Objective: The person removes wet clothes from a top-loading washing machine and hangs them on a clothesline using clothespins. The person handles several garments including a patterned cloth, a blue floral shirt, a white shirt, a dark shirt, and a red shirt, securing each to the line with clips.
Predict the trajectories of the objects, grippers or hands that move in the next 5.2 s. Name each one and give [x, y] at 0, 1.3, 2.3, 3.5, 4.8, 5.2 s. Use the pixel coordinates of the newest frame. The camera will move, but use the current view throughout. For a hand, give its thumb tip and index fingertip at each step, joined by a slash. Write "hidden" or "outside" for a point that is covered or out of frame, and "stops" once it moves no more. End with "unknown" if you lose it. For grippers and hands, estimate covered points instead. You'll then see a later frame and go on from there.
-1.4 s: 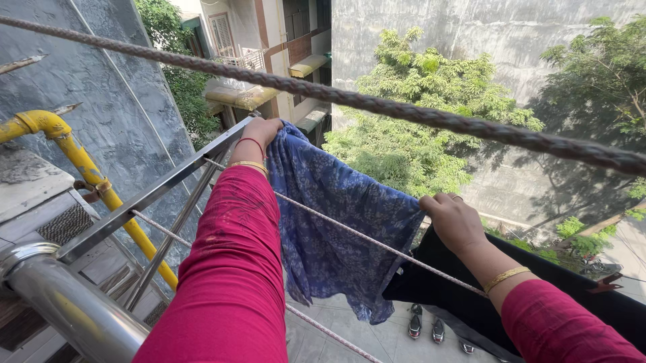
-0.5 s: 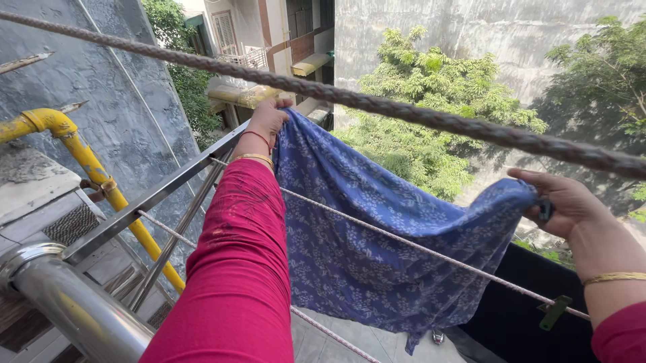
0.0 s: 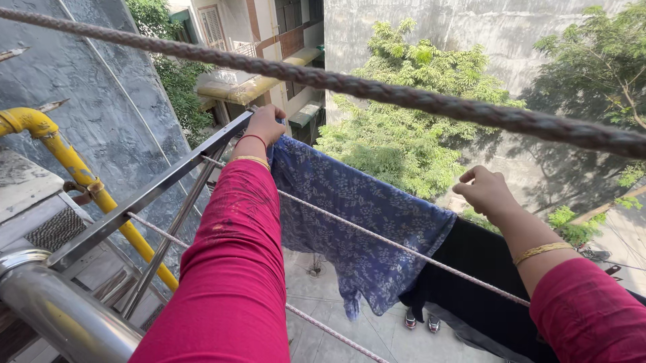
left hand: [280, 126]/[282, 116] [315, 138]/[314, 140] unknown
right hand: [457, 188]/[465, 182] [365, 153]/[382, 120] unknown

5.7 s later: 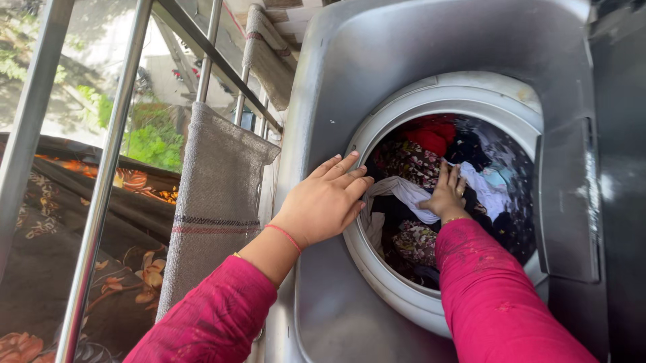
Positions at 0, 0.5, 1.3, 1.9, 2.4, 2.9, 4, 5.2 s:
white shirt: [404, 194] [404, 194] [397, 227] hidden hidden hidden hidden outside
maroon floral garment: [409, 163] [397, 208] [409, 233] [409, 233] hidden hidden hidden hidden
left hand: [362, 204]/[366, 181] [355, 200]/[357, 179] [351, 231]/[352, 210] [196, 251]/[182, 204] outside outside unknown
right hand: [422, 207]/[442, 167] [422, 224]/[422, 215] [413, 167]/[418, 159] [327, 287]/[281, 123] outside outside outside outside

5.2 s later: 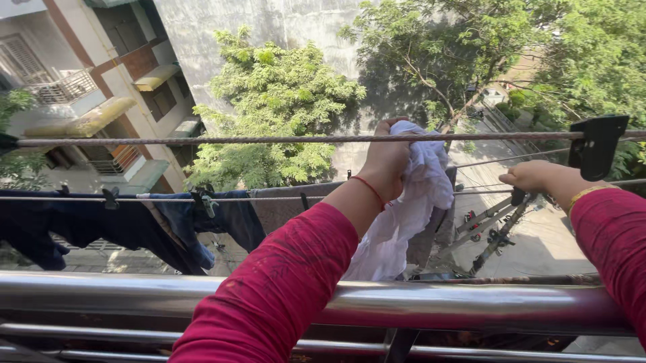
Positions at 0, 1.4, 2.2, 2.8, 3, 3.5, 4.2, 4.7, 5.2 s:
white shirt: [409, 202] [412, 223] [328, 247] [339, 218] [333, 214] [391, 211] [421, 194] [383, 254] [375, 275]
black clothespin: [518, 195] [454, 167] hidden hidden hidden hidden [582, 106] hidden hidden
dark green clothespin: [513, 212] [513, 212] [513, 212] [513, 212] [513, 212] [513, 212] [513, 212] [513, 212] [517, 230]
left hand: [414, 132]/[410, 120] [414, 144]/[411, 150] [317, 162]/[319, 164] [375, 124]/[390, 130] [342, 107]/[361, 110] [309, 144]/[313, 125] [321, 121]/[322, 128] [333, 244]/[326, 222] [324, 245]/[310, 258]
right hand: [505, 183]/[517, 184] [428, 178]/[429, 163] [608, 109]/[602, 118] [380, 249]/[378, 211] [390, 275]/[384, 261] [528, 161]/[531, 152] [593, 80]/[578, 77] [508, 203]/[506, 202] [539, 236]/[554, 244]

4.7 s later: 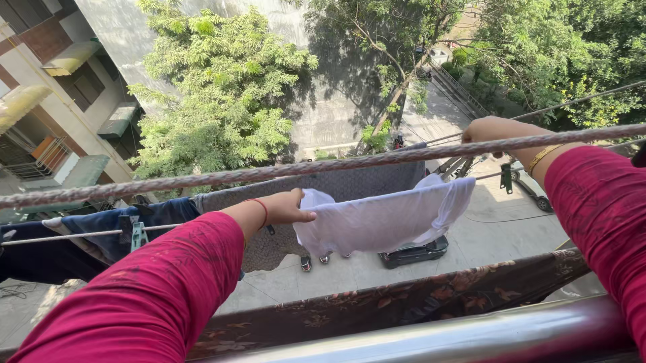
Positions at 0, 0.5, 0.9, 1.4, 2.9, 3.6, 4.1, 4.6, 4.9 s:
white shirt: [384, 220] [383, 244] [379, 233] [361, 222] [370, 235] [447, 165] stops
black clothespin: hidden hidden hidden [479, 188] hidden hidden outside outside hidden
dark green clothespin: [506, 177] [512, 176] [509, 173] hidden [409, 163] [422, 165] stops
left hand: [314, 216]/[301, 194] [305, 218]/[292, 234] [297, 213]/[284, 232] [275, 174]/[274, 184] [283, 223]/[279, 218] [285, 205]/[277, 185] outside outside outside
right hand: [471, 152]/[469, 151] [500, 179]/[513, 184] [495, 167]/[492, 166] [454, 174]/[463, 181] [404, 175]/[409, 164] [444, 175]/[447, 137] outside outside outside

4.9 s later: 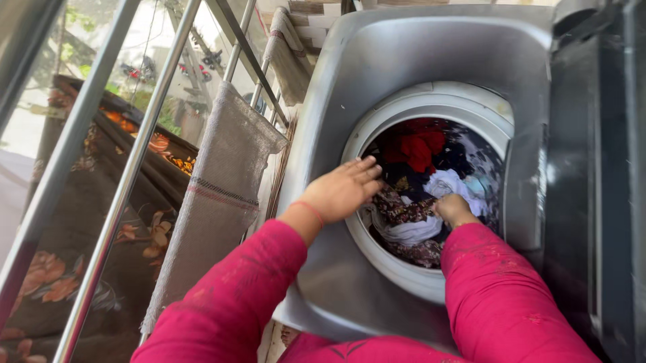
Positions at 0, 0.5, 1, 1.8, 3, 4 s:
dark navy shirt: [436, 217] [412, 196] [422, 140] [436, 91] outside hidden
maroon floral garment: [404, 209] [404, 209] [405, 193] [438, 277] hidden hidden
left hand: [364, 196]/[378, 179] [367, 179]/[374, 169] [368, 175]/[373, 163] [371, 218]/[367, 210] unknown
right hand: [432, 204]/[432, 207] [411, 210]/[422, 203] [438, 112]/[440, 115] outside unknown

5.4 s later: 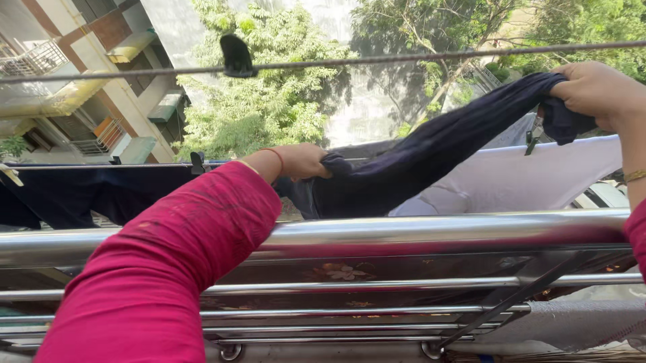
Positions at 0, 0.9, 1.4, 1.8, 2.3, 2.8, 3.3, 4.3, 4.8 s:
dark navy shirt: [424, 156] [304, 237] [298, 231] [290, 227] [296, 224] [308, 229] [305, 229] [315, 208] [316, 187]
black clothespin: hidden [410, 189] [417, 188] [420, 185] [393, 191] [373, 215] [380, 218] [381, 174] [387, 170]
pale teal clothespin: hidden [312, 185] [312, 185] [312, 185] [312, 185] [312, 185] [320, 194] [337, 155] [319, 153]
left hand: [329, 175]/[323, 173] [310, 231]/[316, 219] [296, 217]/[303, 205] [290, 213]/[296, 203] [291, 205]/[292, 198] [312, 211]/[315, 199] [309, 208]/[311, 195] [310, 167]/[312, 157] [317, 146]/[322, 140]
right hand: [548, 90]/[539, 98] [396, 171]/[414, 185] [398, 179]/[405, 187] [406, 177]/[405, 179] [366, 181]/[368, 178] [347, 198]/[356, 183] [352, 213]/[347, 208] [351, 166]/[357, 162] [358, 160]/[354, 149]

